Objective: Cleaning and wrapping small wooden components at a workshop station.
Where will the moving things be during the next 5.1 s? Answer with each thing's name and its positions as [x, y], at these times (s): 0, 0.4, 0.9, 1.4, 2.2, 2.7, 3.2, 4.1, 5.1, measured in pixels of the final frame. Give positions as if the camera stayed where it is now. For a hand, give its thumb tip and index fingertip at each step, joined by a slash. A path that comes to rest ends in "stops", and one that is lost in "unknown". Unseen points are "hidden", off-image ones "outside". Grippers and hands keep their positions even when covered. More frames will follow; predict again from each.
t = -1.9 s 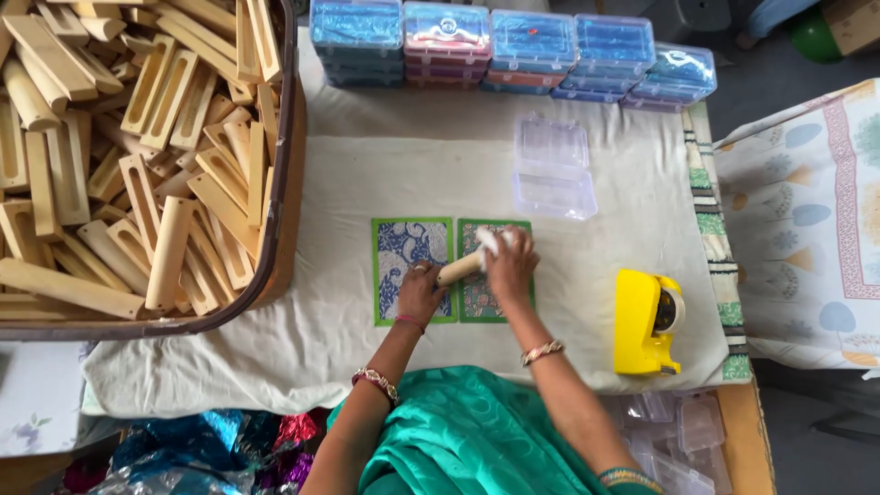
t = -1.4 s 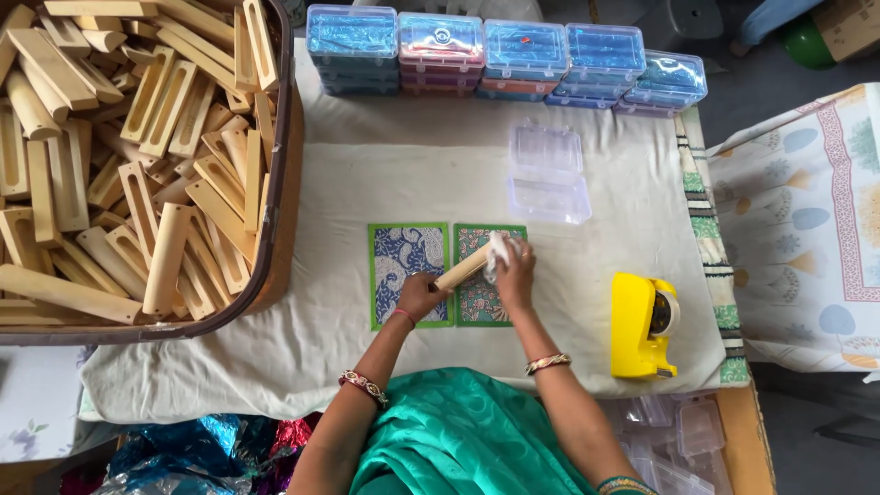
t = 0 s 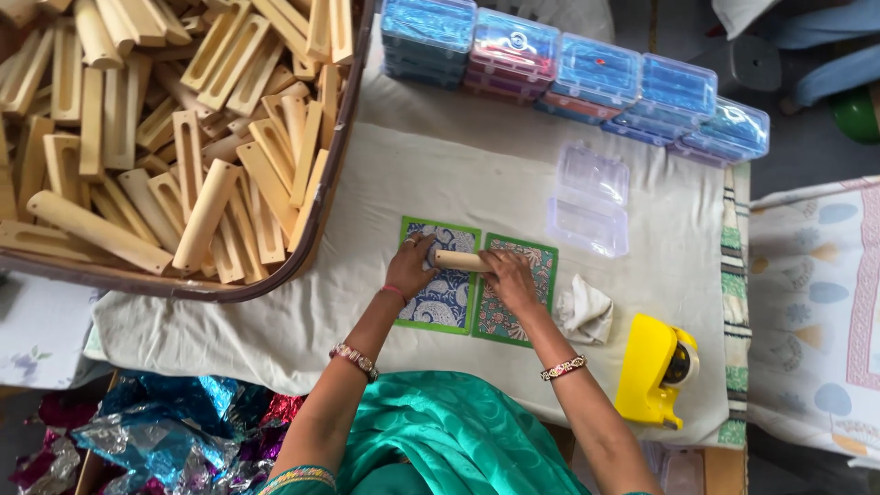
two-part wooden case: [467, 261] [466, 262] [455, 243] [459, 236] [469, 252] stops
blue foil sheet: [220, 406] [220, 406] [220, 406] [183, 380] [174, 407] [190, 418] [270, 398] [364, 322] [389, 329]
left hand: [436, 272]/[436, 239] [371, 349]/[369, 338] [236, 445]/[232, 441] [227, 373]/[189, 379] [205, 434]/[194, 428] [253, 429]/[238, 422] [221, 439]/[197, 424] [281, 362]/[266, 363] [323, 327]/[336, 300]
right hand: [484, 278]/[479, 254] [468, 282]/[471, 248] [451, 266]/[451, 229] [416, 261]/[421, 229] [223, 405]/[214, 390] [213, 406]/[212, 389] [274, 371]/[269, 373] [424, 276]/[411, 272] [460, 352]/[447, 320]

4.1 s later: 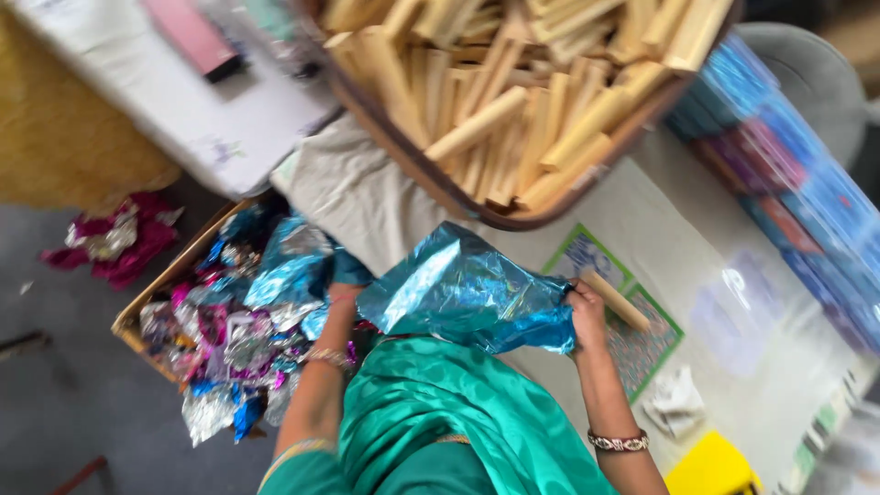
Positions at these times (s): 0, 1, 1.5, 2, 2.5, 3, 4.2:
blue foil sheet: [467, 296] [541, 335] [562, 346] [608, 332] [618, 330] [615, 318] [601, 325]
left hand: [376, 279]/[360, 270] [487, 287]/[513, 274] [528, 280]/[571, 278] [600, 262]/[619, 261] [623, 261]/[634, 261] [594, 257]/[614, 251] [582, 249]/[569, 261]
right hand: [565, 297]/[557, 286] [565, 383]/[573, 349] [597, 358]/[561, 322] [606, 377]/[568, 322] [588, 367]/[581, 339] [607, 347]/[605, 343] [587, 372]/[593, 362]

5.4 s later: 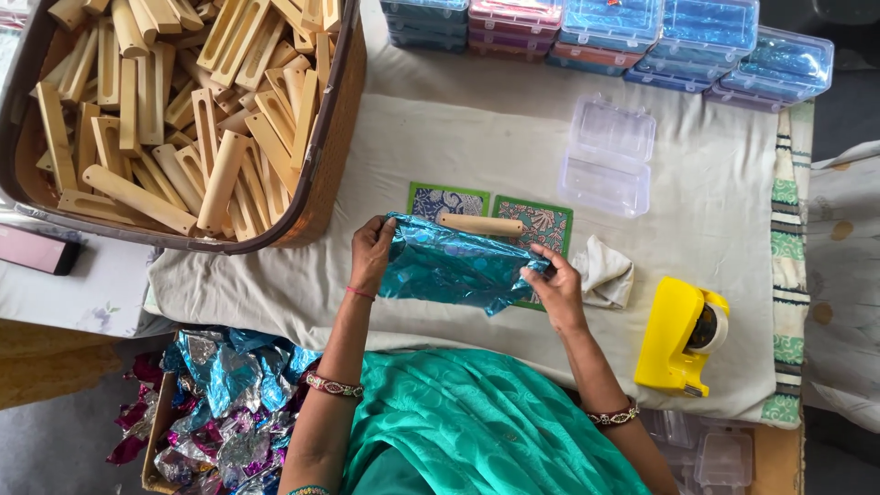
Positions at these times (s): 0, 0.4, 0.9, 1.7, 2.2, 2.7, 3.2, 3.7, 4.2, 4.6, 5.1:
blue foil sheet: [457, 264] [472, 257] [485, 272] [465, 282] [464, 277] [463, 282] [469, 275] [466, 275] [461, 279] [464, 280] [454, 283]
left hand: [394, 218]/[402, 228] [400, 216]/[411, 224] [426, 257]/[429, 235] [417, 246]/[409, 248] [415, 247]/[407, 250] [413, 249]/[405, 255] [413, 254]/[406, 262] [415, 242]/[414, 244] [402, 233]/[400, 252] [399, 235]/[392, 242] [506, 268]/[508, 236]
right hand: [524, 269]/[531, 247] [547, 250]/[548, 245] [555, 245]/[554, 253] [531, 275]/[537, 279] [527, 268]/[534, 269] [526, 257]/[529, 262] [535, 242]/[537, 245] [533, 249]/[529, 240] [511, 273]/[516, 239] [519, 267]/[523, 241] [514, 275]/[522, 231]

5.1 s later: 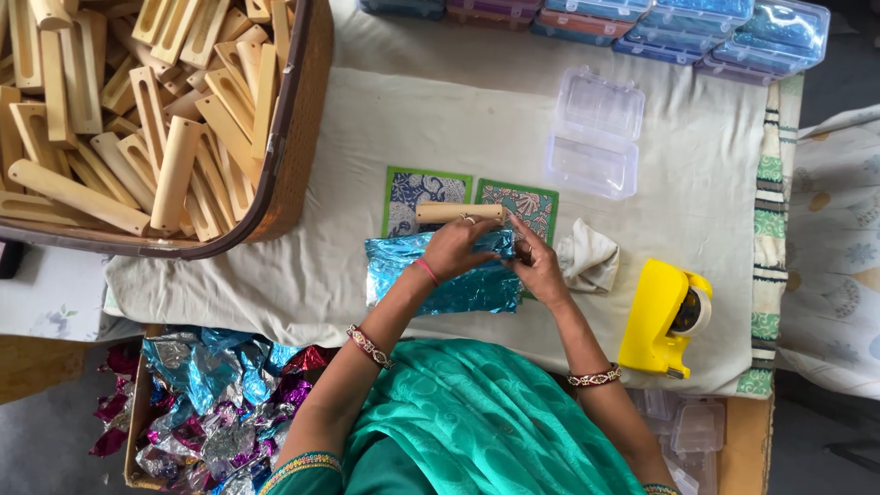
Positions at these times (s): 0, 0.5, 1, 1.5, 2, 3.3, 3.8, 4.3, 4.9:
blue foil sheet: [443, 274] [454, 286] [464, 275] [463, 268] [482, 266] [469, 241] [464, 238] [466, 238] [473, 233]
left hand: [496, 257]/[498, 223] [483, 232]/[477, 237] [483, 218]/[478, 214] [475, 199]/[463, 216] [425, 250]/[420, 249] [479, 226]/[478, 188] [472, 226]/[477, 190] [482, 225]/[480, 190] [476, 219]/[481, 183]
right hand: [505, 263]/[513, 216] [505, 262]/[519, 218] [509, 267]/[506, 241] [520, 258]/[519, 251] [535, 244]/[536, 235] [503, 201]/[511, 185] [460, 234]/[476, 205] [463, 315]/[482, 280] [453, 230]/[462, 204]

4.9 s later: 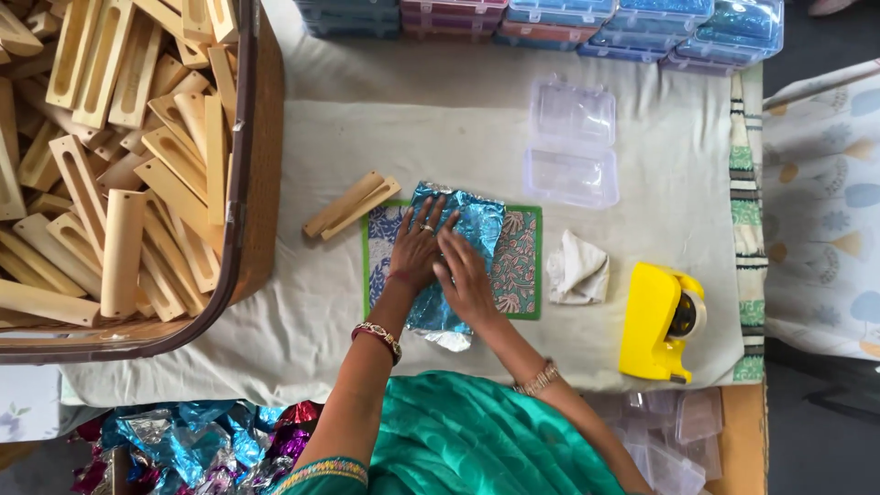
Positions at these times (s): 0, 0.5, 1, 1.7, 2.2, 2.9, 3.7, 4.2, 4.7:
left hand: [456, 246]/[456, 209] [456, 250]/[433, 193] [431, 292]/[422, 255] [421, 288]/[414, 253] [446, 257]/[441, 223] [448, 253]/[441, 220] [449, 260]/[438, 227] [448, 254]/[440, 219] [449, 251]/[437, 227]
right hand: [435, 266]/[440, 238] [453, 233]/[463, 204] [448, 232]/[463, 200] [447, 233]/[463, 200] [450, 233]/[464, 202] [427, 181]/[433, 173] [419, 224]/[418, 197] [457, 220]/[468, 194] [363, 208]/[338, 201]

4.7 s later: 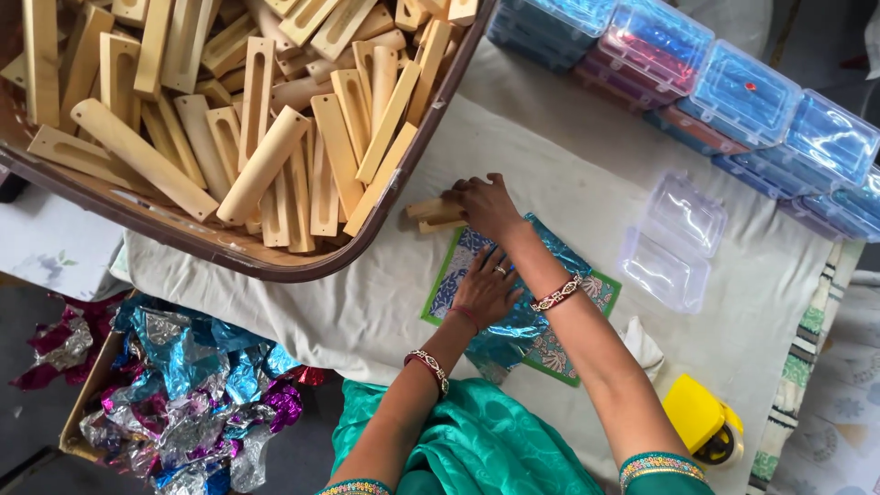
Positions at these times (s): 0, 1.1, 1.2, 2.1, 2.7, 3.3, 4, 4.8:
two-part wooden case: [448, 210] [463, 212] [462, 212] [466, 211] [504, 258] [545, 266] [541, 269] [537, 267]
left hand: [521, 289]/[518, 261] [521, 290]/[519, 261] [521, 290]/[519, 261] [520, 292]/[520, 263] [514, 295]/[513, 269] [523, 299]/[529, 265] [520, 295]/[515, 252] [511, 228]/[514, 208]
right hand: [464, 213]/[444, 197] [460, 225]/[452, 195] [456, 225]/[446, 195] [463, 224]/[452, 197] [499, 269]/[506, 242] [538, 277]/[552, 252] [536, 280]/[550, 256] [530, 280]/[544, 255]

